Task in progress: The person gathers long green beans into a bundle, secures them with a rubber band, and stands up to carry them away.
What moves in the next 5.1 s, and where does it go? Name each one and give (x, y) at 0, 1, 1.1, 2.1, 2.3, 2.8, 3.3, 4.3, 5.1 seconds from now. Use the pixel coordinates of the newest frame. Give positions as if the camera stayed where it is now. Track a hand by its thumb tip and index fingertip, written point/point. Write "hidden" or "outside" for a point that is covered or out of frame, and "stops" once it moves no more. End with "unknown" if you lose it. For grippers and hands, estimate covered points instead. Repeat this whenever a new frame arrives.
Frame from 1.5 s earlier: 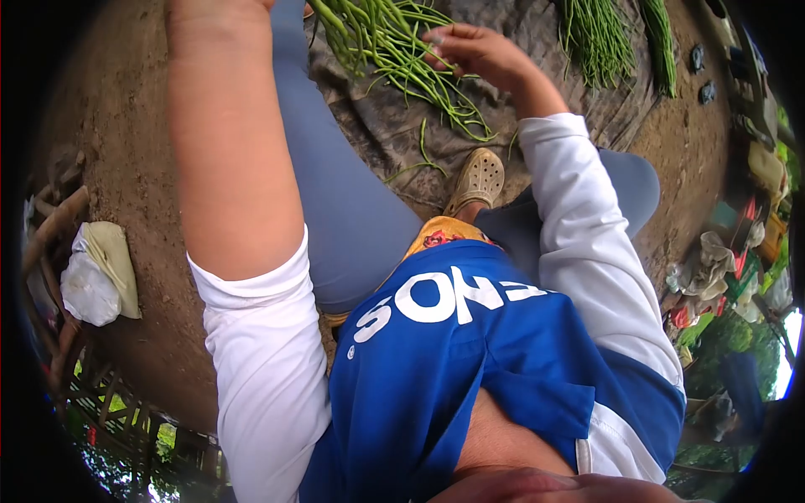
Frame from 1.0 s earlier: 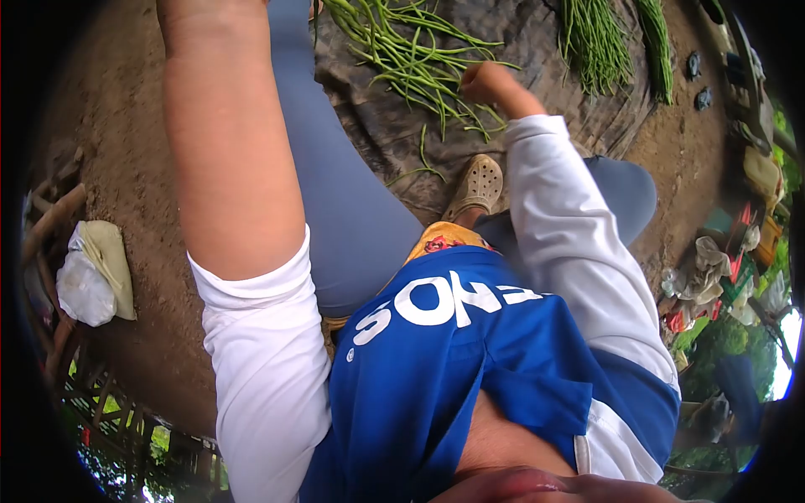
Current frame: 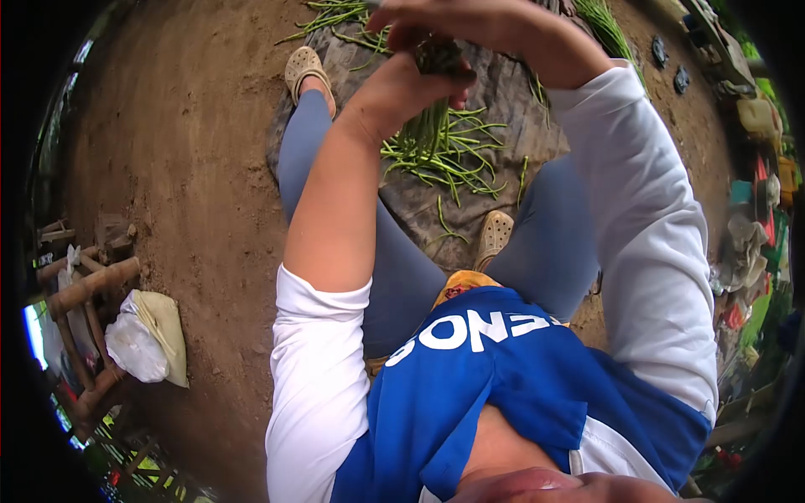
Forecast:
bundle of long green beans: (430, 94) (434, 113) (430, 122) (313, 100) (313, 92) (326, 105) (332, 101) (400, 100) (467, 97)
left hand: (468, 84)/(465, 80) (451, 34)/(444, 35) (395, 14)/(395, 33) (207, 50)/(223, 47) (212, 47)/(226, 48) (252, 49)/(260, 65) (253, 45)/(261, 60) (378, 19)/(373, 53) (482, 12)/(459, 27)
right hand: (387, 16)/(377, 26) (414, 123)/(401, 117) (418, 133)/(402, 129) (432, 113)/(427, 76) (394, 135)/(399, 120) (432, 94)/(431, 89) (429, 129)/(420, 117) (558, 196)/(555, 192) (565, 191)/(561, 184)

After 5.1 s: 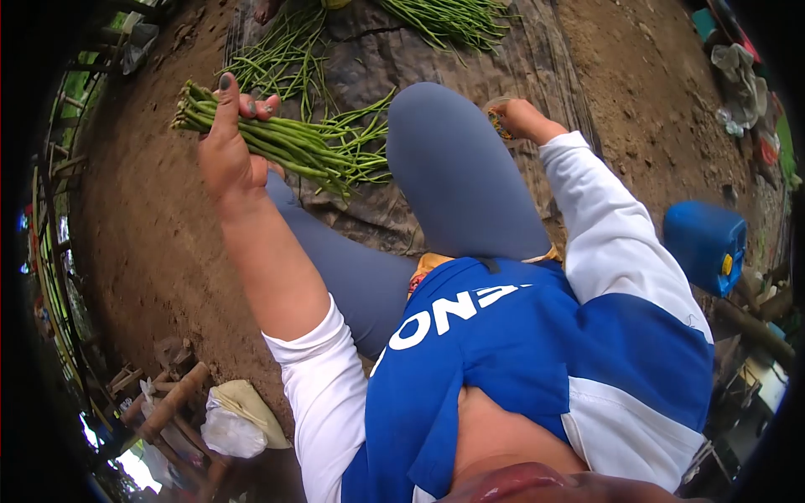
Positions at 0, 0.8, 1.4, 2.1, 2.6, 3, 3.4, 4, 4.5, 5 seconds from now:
bundle of long green beans: (277, 138) (284, 119) (369, 114) (270, 164) (254, 155) (266, 165) (271, 165) (293, 168) (337, 191) (323, 145)
blue rubber band: hidden (512, 74) hidden hidden hidden hidden (258, 115) (239, 143) (271, 128) (308, 115)
left hand: (229, 81)/(233, 100) (268, 55)/(268, 72) (384, 122)/(387, 109) (266, 130)/(261, 114) (249, 125)/(237, 104) (251, 125)/(247, 114) (209, 120)/(256, 103) (269, 120)/(268, 106) (329, 120)/(362, 125) (296, 121)/(299, 91)
right hand: (503, 118)/(497, 113) (517, 74)/(508, 64) (373, 131)/(292, 99) (324, 90)/(301, 42) (255, 83)/(255, 66) (233, 175)/(191, 156) (275, 66)/(271, 84) (303, 69)/(290, 30) (289, 113)/(256, 92) (333, 65)/(336, 25)

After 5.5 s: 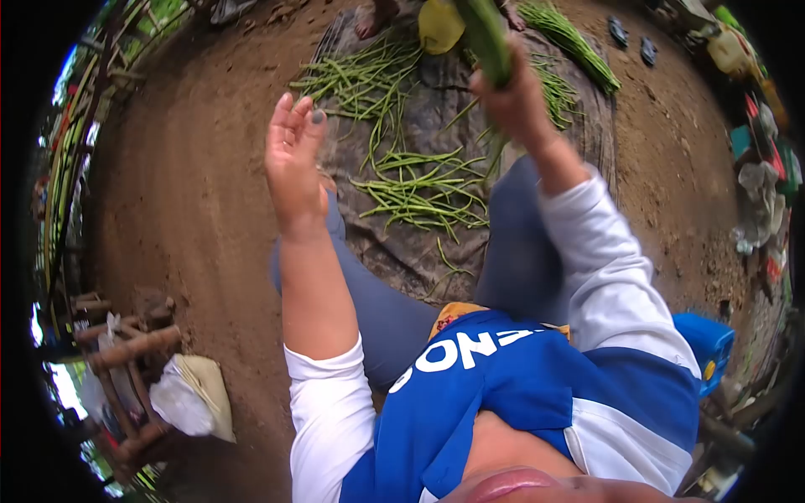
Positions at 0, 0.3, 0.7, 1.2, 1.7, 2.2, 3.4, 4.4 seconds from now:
bunch of long green beans: (425, 195) (425, 195) (425, 195) (425, 195) (425, 195) (425, 195) (407, 192) (387, 167)
loose pile of long green beans: (365, 78) (365, 78) (365, 78) (365, 78) (370, 110) (386, 138) (339, 112) (339, 112)
left hand: (321, 115)/(291, 96) (295, 131)/(284, 116) (240, 155)/(238, 136) (221, 167)/(221, 152) (221, 163)/(229, 146) (213, 194)/(219, 175) (224, 193)/(227, 182) (381, 169)/(385, 168)
right hand: (475, 77)/(496, 33) (484, 56)/(509, 9) (396, 173)/(399, 141) (343, 79)/(354, 49) (365, 107)/(362, 97) (424, 155)/(439, 152) (408, 214)/(415, 184) (372, 204)/(362, 181)

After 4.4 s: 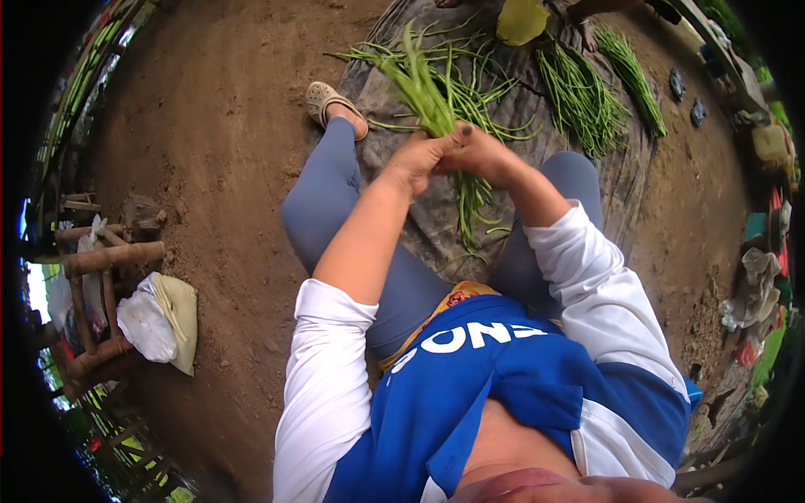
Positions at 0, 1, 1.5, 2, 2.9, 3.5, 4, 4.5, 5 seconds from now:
bunch of long green beans: (447, 132) (470, 119) (476, 117) (470, 118) (477, 110) (471, 114) (459, 128) (452, 124) (426, 125)
left hand: (466, 128)/(459, 130) (465, 111)/(455, 101) (464, 118)/(456, 111) (443, 69)/(446, 74) (463, 87)/(457, 96) (398, 61)/(414, 66) (450, 72)/(449, 90) (433, 72)/(441, 87) (435, 57)/(431, 73)
right hand: (439, 160)/(431, 136) (478, 99)/(468, 96) (475, 107)/(470, 101) (465, 115)/(457, 104) (471, 112)/(465, 103) (465, 125)/(462, 116) (456, 122)/(444, 113) (466, 108)/(456, 106) (457, 125)/(444, 130)

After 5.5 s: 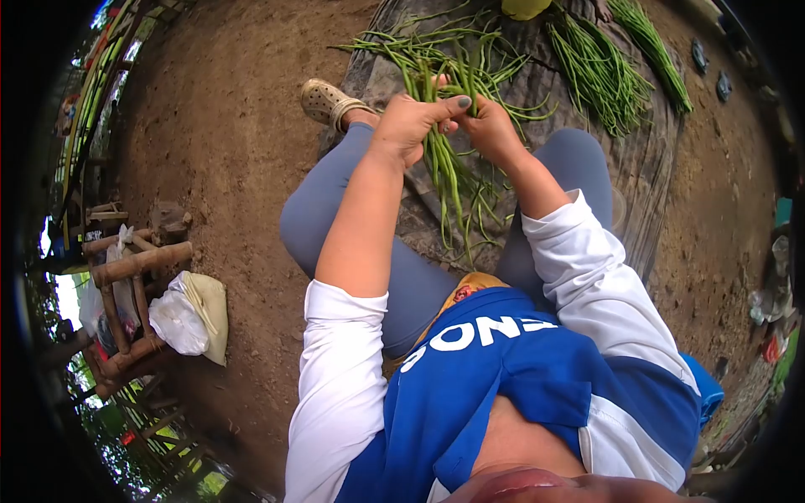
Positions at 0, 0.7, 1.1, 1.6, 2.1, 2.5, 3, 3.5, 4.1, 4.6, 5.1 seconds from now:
bunch of long green beans: (438, 138) (425, 117) (434, 150) (415, 169) (358, 159) (331, 143) (356, 149) (371, 150) (334, 135) (304, 88) (312, 100)
loose pile of long green beans: (453, 60) (453, 60) (453, 60) (453, 60) (453, 60) (453, 60) (453, 60) (453, 60) (453, 60) (386, 33) (434, 81)
left hand: (457, 93)/(453, 91) (442, 84)/(438, 78) (441, 78)/(442, 75) (419, 93)/(427, 90) (286, 92)/(294, 96) (302, 106)/(302, 109) (356, 108)/(359, 114) (383, 116)/(382, 115) (325, 98)/(324, 100) (298, 86)/(300, 82) (304, 83)/(307, 83)
right hand: (450, 108)/(448, 101) (451, 102)/(439, 95) (467, 88)/(458, 84) (435, 114)/(429, 123) (445, 213)/(445, 211) (464, 224)/(465, 224) (437, 122)/(434, 119) (405, 110)/(397, 114) (430, 140)/(444, 108) (406, 51)/(423, 25) (458, 117)/(456, 111)

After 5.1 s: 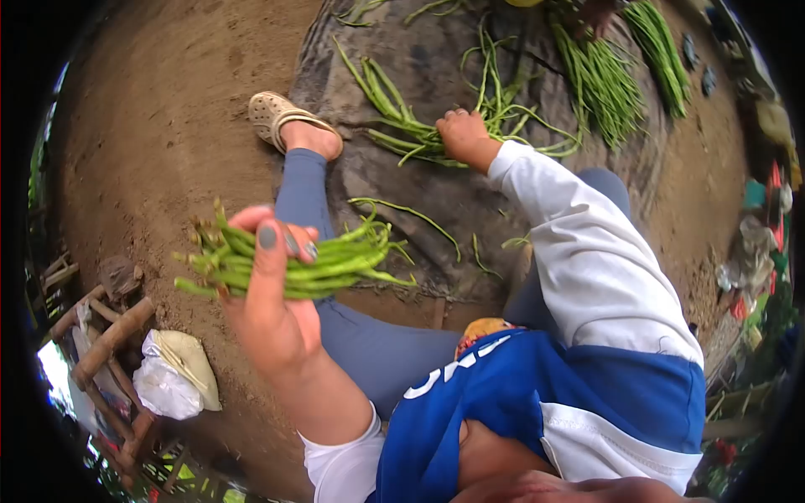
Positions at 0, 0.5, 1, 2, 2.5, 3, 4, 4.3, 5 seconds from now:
bunch of long green beans: (296, 262) (333, 288) (340, 268) (360, 283) (316, 292) (346, 301) (386, 254) (333, 261) (329, 285)
loose pile of long green beans: (453, 132) (476, 213) (477, 268) stops
left hand: (268, 231)/(267, 210) (295, 241)/(296, 238) (318, 214)/(317, 205) (368, 246)/(368, 234) (275, 258)/(270, 233) (299, 256)/(309, 263) (329, 213)/(343, 192) (256, 229)/(264, 207) (236, 250)/(238, 239)
right hand: (449, 139)/(445, 130) (488, 126)/(489, 126) (478, 94)/(476, 92) (437, 185)/(425, 197) (529, 166)/(526, 163) (532, 179)/(533, 177) (554, 286)/(551, 277) (508, 282)/(503, 264) (477, 266)/(467, 251)

